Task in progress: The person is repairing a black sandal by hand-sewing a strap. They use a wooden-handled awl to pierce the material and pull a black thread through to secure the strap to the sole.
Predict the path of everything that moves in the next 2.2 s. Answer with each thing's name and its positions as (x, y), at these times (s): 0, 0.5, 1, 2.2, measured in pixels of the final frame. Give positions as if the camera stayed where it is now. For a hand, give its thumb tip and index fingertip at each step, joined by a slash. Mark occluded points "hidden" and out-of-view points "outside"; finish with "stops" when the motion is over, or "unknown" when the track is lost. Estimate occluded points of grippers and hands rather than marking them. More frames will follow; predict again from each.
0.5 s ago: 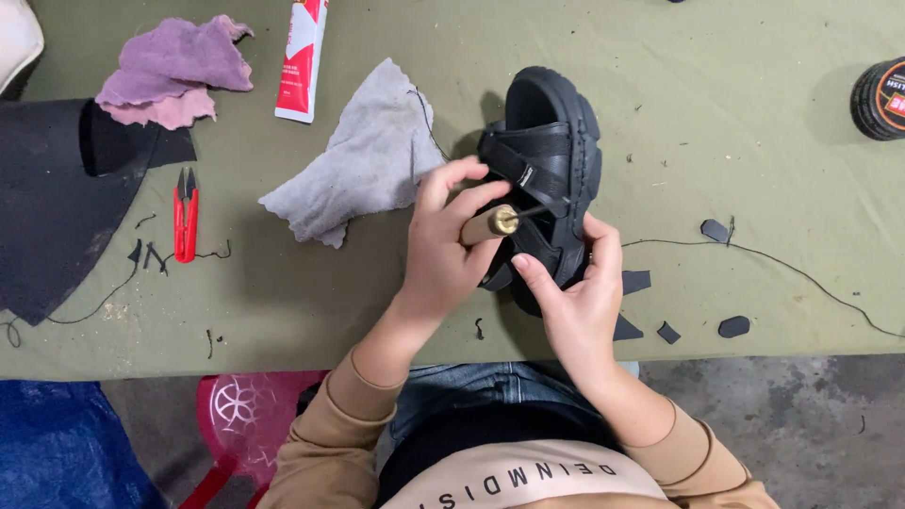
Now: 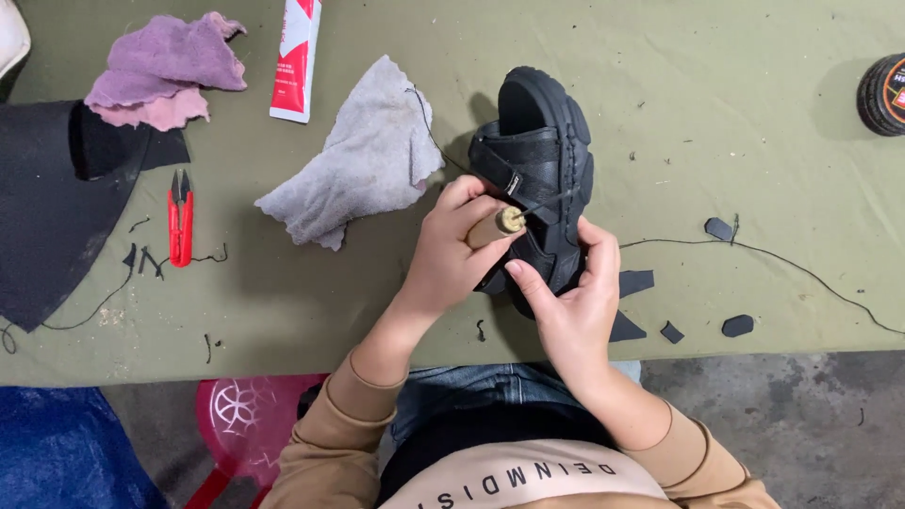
black sandal: (539, 184) (528, 183) (518, 187) (531, 189)
wooden-handled awl: (506, 222) (503, 218) (492, 223) (473, 193)
left hand: (518, 225)/(514, 219) (497, 219)/(493, 213) (473, 229)/(491, 218) (458, 202)/(459, 208)

